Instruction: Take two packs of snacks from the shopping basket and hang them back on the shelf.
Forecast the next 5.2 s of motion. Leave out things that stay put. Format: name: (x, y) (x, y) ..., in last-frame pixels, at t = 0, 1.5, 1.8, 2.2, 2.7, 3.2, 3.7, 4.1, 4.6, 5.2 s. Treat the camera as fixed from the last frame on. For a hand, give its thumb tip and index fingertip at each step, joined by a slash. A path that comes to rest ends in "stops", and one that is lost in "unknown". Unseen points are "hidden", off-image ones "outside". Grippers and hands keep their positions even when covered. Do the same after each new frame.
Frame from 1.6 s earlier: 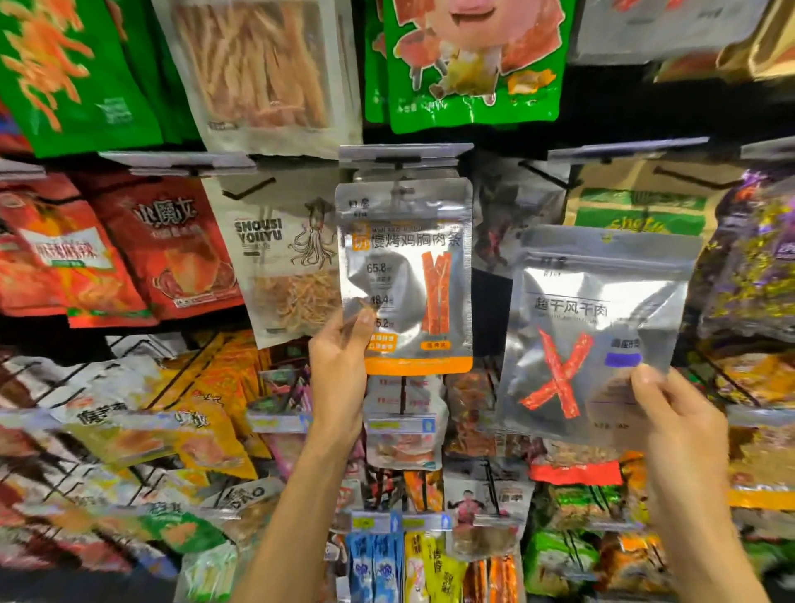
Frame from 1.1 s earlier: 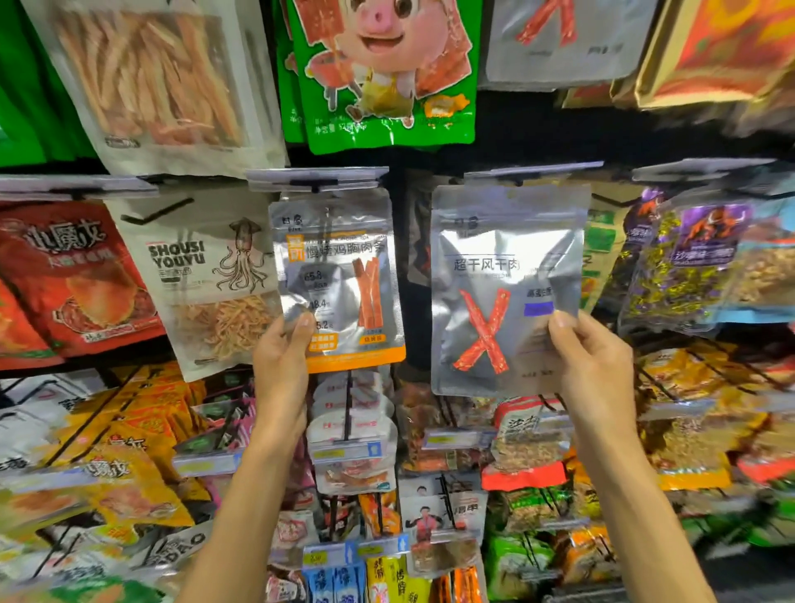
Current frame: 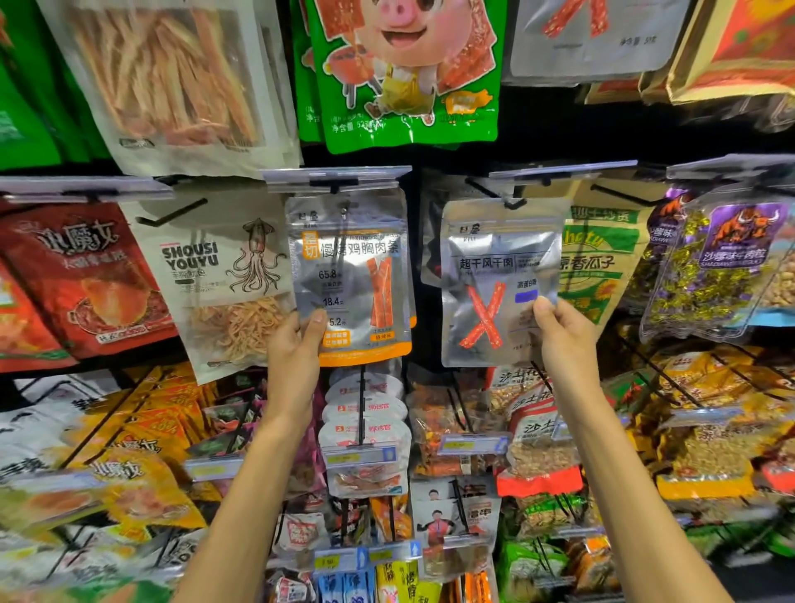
silver and orange chicken strip pouch: (349, 276) (336, 298) stops
silver jerky pouch with red X: (499, 282) (482, 270) stops
left hand: (324, 311)/(335, 314) (492, 456)/(473, 407) outside/(681, 534) outside outside outside outside outside outside outside
right hand: (541, 297)/(516, 316) (727, 497)/(737, 448) outside outside outside outside outside outside outside outside

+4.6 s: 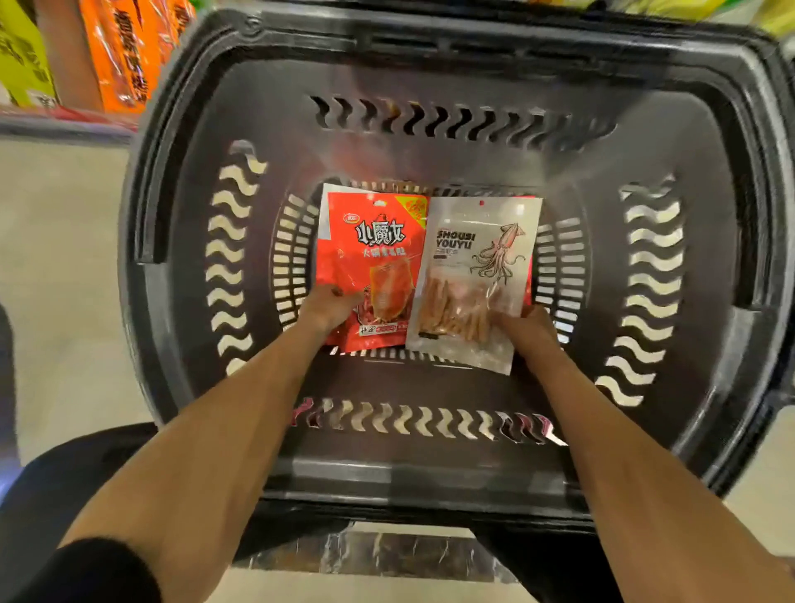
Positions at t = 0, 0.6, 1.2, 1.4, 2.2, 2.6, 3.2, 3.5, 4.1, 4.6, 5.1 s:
red hotpot konjac snack pack: (371, 266) (323, 278) hidden hidden hidden hidden hidden hidden hidden hidden hidden
white shredded squid pack: (475, 281) (512, 279) hidden hidden hidden hidden hidden hidden hidden hidden hidden
left hand: (367, 294)/(353, 297) (335, 334)/(334, 330) unknown
right hand: (488, 309)/(504, 313) (529, 326)/(594, 317) unknown

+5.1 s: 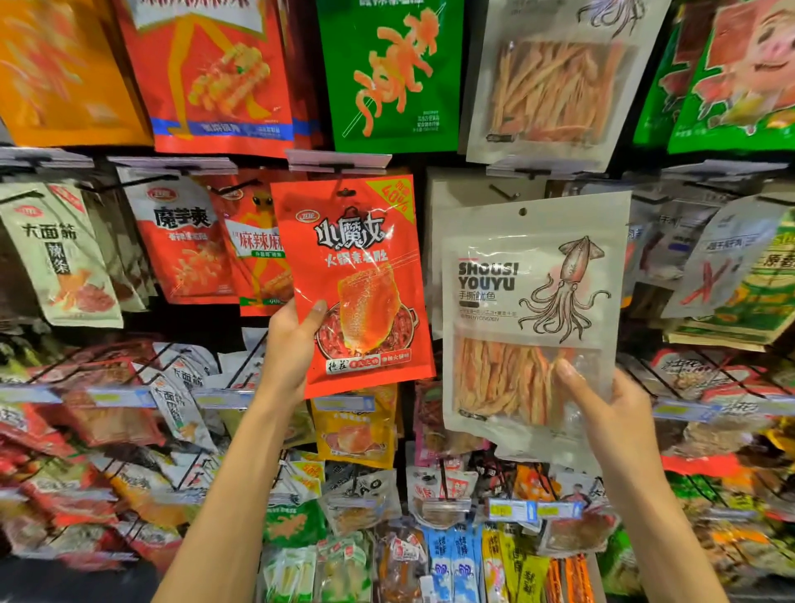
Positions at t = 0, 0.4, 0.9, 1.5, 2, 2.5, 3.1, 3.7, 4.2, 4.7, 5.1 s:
red hotpot konjac snack pack: (356, 283) (350, 273) (352, 268) (346, 262) (347, 254) stops
white shredded squid pack: (532, 326) (517, 303) (504, 295) (497, 272) (488, 266) stops
left hand: (323, 300)/(328, 284) (328, 279)/(337, 271) (335, 273)/(340, 266) (322, 305)/(323, 311) (383, 351)/(369, 320) (614, 391)/(598, 344) outside outside outside outside outside
right hand: (561, 362)/(552, 363) (551, 327)/(542, 339) (540, 317)/(530, 320) (523, 310)/(539, 344) (572, 369)/(589, 339) outside outside outside outside outside outside

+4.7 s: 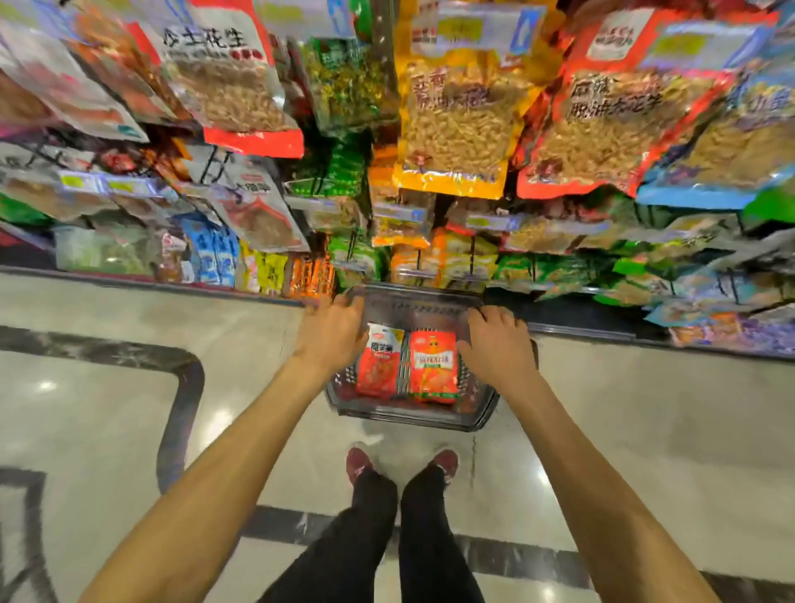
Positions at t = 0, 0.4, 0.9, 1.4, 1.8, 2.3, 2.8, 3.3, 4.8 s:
white and red konjac snack pack: (380, 361) (380, 361) (380, 361) (388, 363) (378, 357) (327, 329) (50, 360) hidden outside
red spicy strip pack with yellow alien: (434, 366) (434, 366) (434, 366) (427, 369) (424, 363) (407, 315) (294, 251) outside outside
left hand: (365, 328)/(357, 302) (373, 363)/(366, 351) (367, 372)/(363, 368) (390, 373)/(381, 367) (378, 365)/(376, 362) (335, 348)/(329, 342) (113, 395)/(107, 428) outside outside
right hand: (462, 340)/(474, 317) (438, 372)/(444, 359) (436, 377)/(445, 373) (429, 377)/(437, 377) (425, 371)/(429, 368) (418, 327)/(413, 321) (330, 273)/(323, 264) outside outside

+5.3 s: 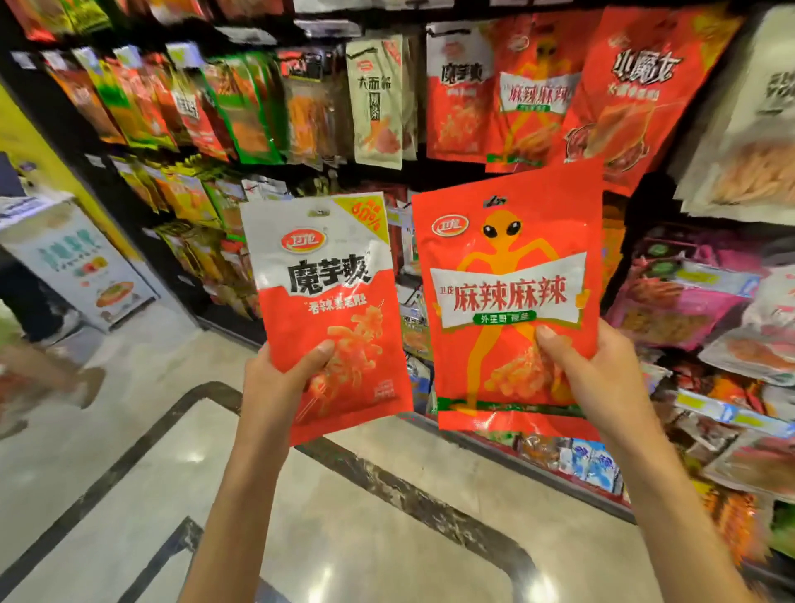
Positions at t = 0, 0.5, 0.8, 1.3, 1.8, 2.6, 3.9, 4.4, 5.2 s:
white and red konjac snack pack: (330, 315) (373, 197) (400, 139) (421, 114) (433, 110) (437, 103) (437, 106) (438, 105) (441, 100)
red spicy strip pack with yellow alien: (512, 301) (508, 205) (523, 154) (525, 131) (527, 120) (517, 114) (511, 117) (525, 115) (530, 109)
left hand: (334, 344)/(319, 332) (370, 213)/(365, 211) (396, 153)/(392, 150) (414, 127)/(409, 120) (428, 124)/(423, 114) (436, 118)/(435, 115) (437, 122)/(437, 121) (437, 120)/(438, 119) (417, 136)/(413, 134)
right hand: (540, 325)/(542, 313) (528, 222)/(528, 210) (540, 171)/(541, 158) (543, 145)/(548, 130) (544, 132)/(548, 116) (534, 121)/(538, 106) (531, 124)/(535, 110) (544, 120)/(544, 112) (542, 134)/(563, 144)

